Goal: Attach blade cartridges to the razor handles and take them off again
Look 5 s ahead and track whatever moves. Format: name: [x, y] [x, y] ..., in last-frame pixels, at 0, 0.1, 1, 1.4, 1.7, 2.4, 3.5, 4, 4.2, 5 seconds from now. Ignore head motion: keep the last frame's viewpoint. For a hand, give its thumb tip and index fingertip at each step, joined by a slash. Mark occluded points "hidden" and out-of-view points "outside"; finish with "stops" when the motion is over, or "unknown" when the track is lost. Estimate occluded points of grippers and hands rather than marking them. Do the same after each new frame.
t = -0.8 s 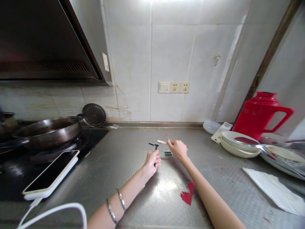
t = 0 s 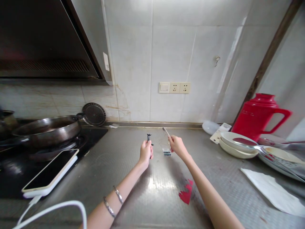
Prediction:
black and silver razor handle: [148, 143] [148, 143] [149, 144] [150, 140] [150, 142] [152, 143] [150, 143] [152, 145] [156, 145] [158, 148]
white toothbrush: [171, 140] [170, 146] [162, 164] stops
green and black blade cartridge: [167, 152] [167, 152] [167, 152] [167, 152] [167, 152] [167, 152] [164, 143] [161, 142] [161, 139] [158, 138]
left hand: [152, 140]/[150, 145] [151, 140]/[150, 145] [153, 141]/[151, 146] [153, 139]/[152, 140] [153, 140]/[153, 141] [153, 141]/[154, 141] [152, 140]/[152, 140] [156, 142]/[152, 142] [160, 146]/[156, 144] [163, 150]/[160, 152]
right hand: [169, 137]/[168, 143] [167, 140]/[168, 148] [161, 155]/[162, 157] [168, 145]/[168, 147] [168, 150]/[166, 151] [169, 152]/[167, 153] [167, 145]/[163, 146] [166, 144]/[162, 143] [165, 140]/[162, 139] [163, 139]/[159, 139]

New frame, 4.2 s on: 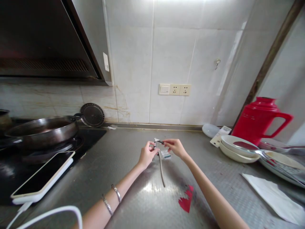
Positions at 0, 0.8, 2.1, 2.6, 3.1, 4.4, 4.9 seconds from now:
black and silver razor handle: [155, 148] [158, 151] [158, 153] [157, 153] [156, 152] [153, 151] [154, 160]
green and black blade cartridge: [160, 142] [158, 141] [158, 143] [157, 143] [157, 141] [151, 138] [152, 150]
left hand: [159, 149]/[155, 146] [162, 154]/[159, 155] [163, 153]/[160, 158] [163, 152]/[160, 158] [162, 151]/[157, 149] [153, 142]/[155, 145] [144, 140]/[143, 140]
right hand: [164, 143]/[161, 142] [163, 142]/[159, 142] [163, 143]/[159, 144] [162, 143]/[158, 145] [162, 142]/[159, 140] [152, 155]/[155, 162] [155, 162]/[158, 169]

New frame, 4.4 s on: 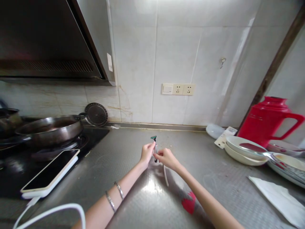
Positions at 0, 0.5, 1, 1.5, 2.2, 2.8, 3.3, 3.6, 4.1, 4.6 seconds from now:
black and silver razor handle: [155, 151] [157, 160] [157, 161] stops
green and black blade cartridge: [152, 146] [152, 146] [152, 146] [152, 146] [154, 146] [160, 141] [168, 144] [169, 148] [170, 154] [169, 154]
green and black blade cartridge: [153, 137] [155, 150] stops
left hand: [156, 142]/[158, 145] [146, 139]/[146, 140] [149, 141]/[149, 141] [149, 144]/[152, 142] [151, 146]/[154, 145] [157, 142]/[160, 140] [165, 146]/[168, 142] [160, 141]/[160, 137] [157, 140]/[157, 138] [157, 140]/[157, 138]
right hand: [155, 154]/[158, 162] [158, 162]/[160, 169] [156, 165]/[160, 170] [170, 153]/[166, 147] [171, 159]/[167, 149] [172, 146]/[169, 144] [171, 146]/[170, 145] [173, 150]/[172, 149] [173, 154]/[172, 153] [173, 155]/[172, 154]

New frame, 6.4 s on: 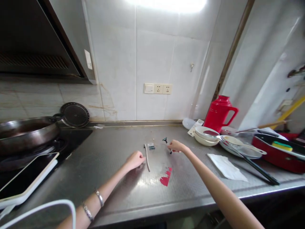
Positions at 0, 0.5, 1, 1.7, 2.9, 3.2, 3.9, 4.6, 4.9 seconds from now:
black and silver razor handle: [168, 147] [176, 150] stops
white toothbrush: [147, 157] [147, 156] [159, 150] [184, 151] [184, 153] stops
green and black blade cartridge: [152, 147] [152, 147] [152, 147] [152, 146] [151, 145] [155, 145] [170, 152] [186, 147] [185, 147]
green and black blade cartridge: [164, 139] [172, 143] stops
clear plastic cartridge case: [152, 146] [152, 146] [152, 146] [152, 145] [150, 145] [155, 145] [171, 151] [186, 147] [184, 147]
left hand: [144, 158]/[142, 163] [147, 159]/[145, 161] [157, 153]/[156, 156] [151, 148]/[150, 142] [150, 149]/[148, 142] [154, 149]/[152, 142] [169, 157]/[168, 147] [140, 145]/[140, 142] [135, 146]/[136, 144]
right hand: [169, 147]/[171, 152] [177, 151]/[180, 155] [161, 142]/[164, 150] [182, 149]/[184, 152] [180, 148]/[185, 152] [181, 146]/[185, 150] [174, 159]/[169, 149] [191, 151]/[185, 144] [189, 151]/[184, 143]

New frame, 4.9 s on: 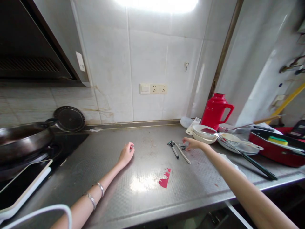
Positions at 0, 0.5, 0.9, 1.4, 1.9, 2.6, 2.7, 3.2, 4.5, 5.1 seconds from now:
left hand: [132, 148]/[134, 146] [130, 149]/[132, 146] [134, 152]/[137, 150] [134, 152]/[137, 150] [134, 150]/[135, 149] [131, 149]/[129, 155] [130, 149]/[128, 155] [128, 148]/[128, 153] [129, 147]/[128, 153] [129, 145]/[130, 149]
right hand: [188, 150]/[182, 143] [180, 148]/[184, 151] [180, 150]/[182, 153] [179, 150]/[181, 153] [164, 147]/[167, 152] [151, 149]/[153, 153] [151, 149]/[153, 153] [151, 149]/[153, 153] [172, 145]/[173, 147] [173, 147]/[173, 145]

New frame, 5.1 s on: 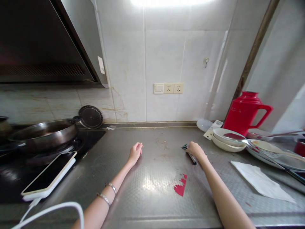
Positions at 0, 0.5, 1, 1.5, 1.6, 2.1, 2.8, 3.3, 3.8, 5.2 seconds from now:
black and silver razor handle: [191, 156] [178, 148] [159, 149] [150, 148] [147, 147] [146, 149] stops
white toothbrush: [198, 158] [198, 158] [198, 158] [198, 158] [198, 158] [198, 158] [198, 157] [191, 156] [160, 153] [157, 152]
green and black blade cartridge: [184, 146] [176, 136] [160, 140] [149, 141] [146, 141] stops
left hand: [142, 144]/[143, 148] [147, 147]/[146, 152] [161, 159]/[157, 161] [149, 152]/[148, 155] [146, 151]/[145, 154] [148, 152]/[145, 154] [146, 146]/[144, 153] [147, 151]/[145, 154] [149, 152]/[146, 155] [140, 142]/[137, 146]
right hand: [189, 150]/[189, 148] [176, 142]/[177, 145] [158, 145]/[160, 149] [164, 143]/[163, 147] [167, 144]/[167, 148] [189, 151]/[191, 155] [197, 156]/[200, 159] [190, 154]/[193, 158] [160, 152]/[161, 153] [207, 155]/[199, 146]

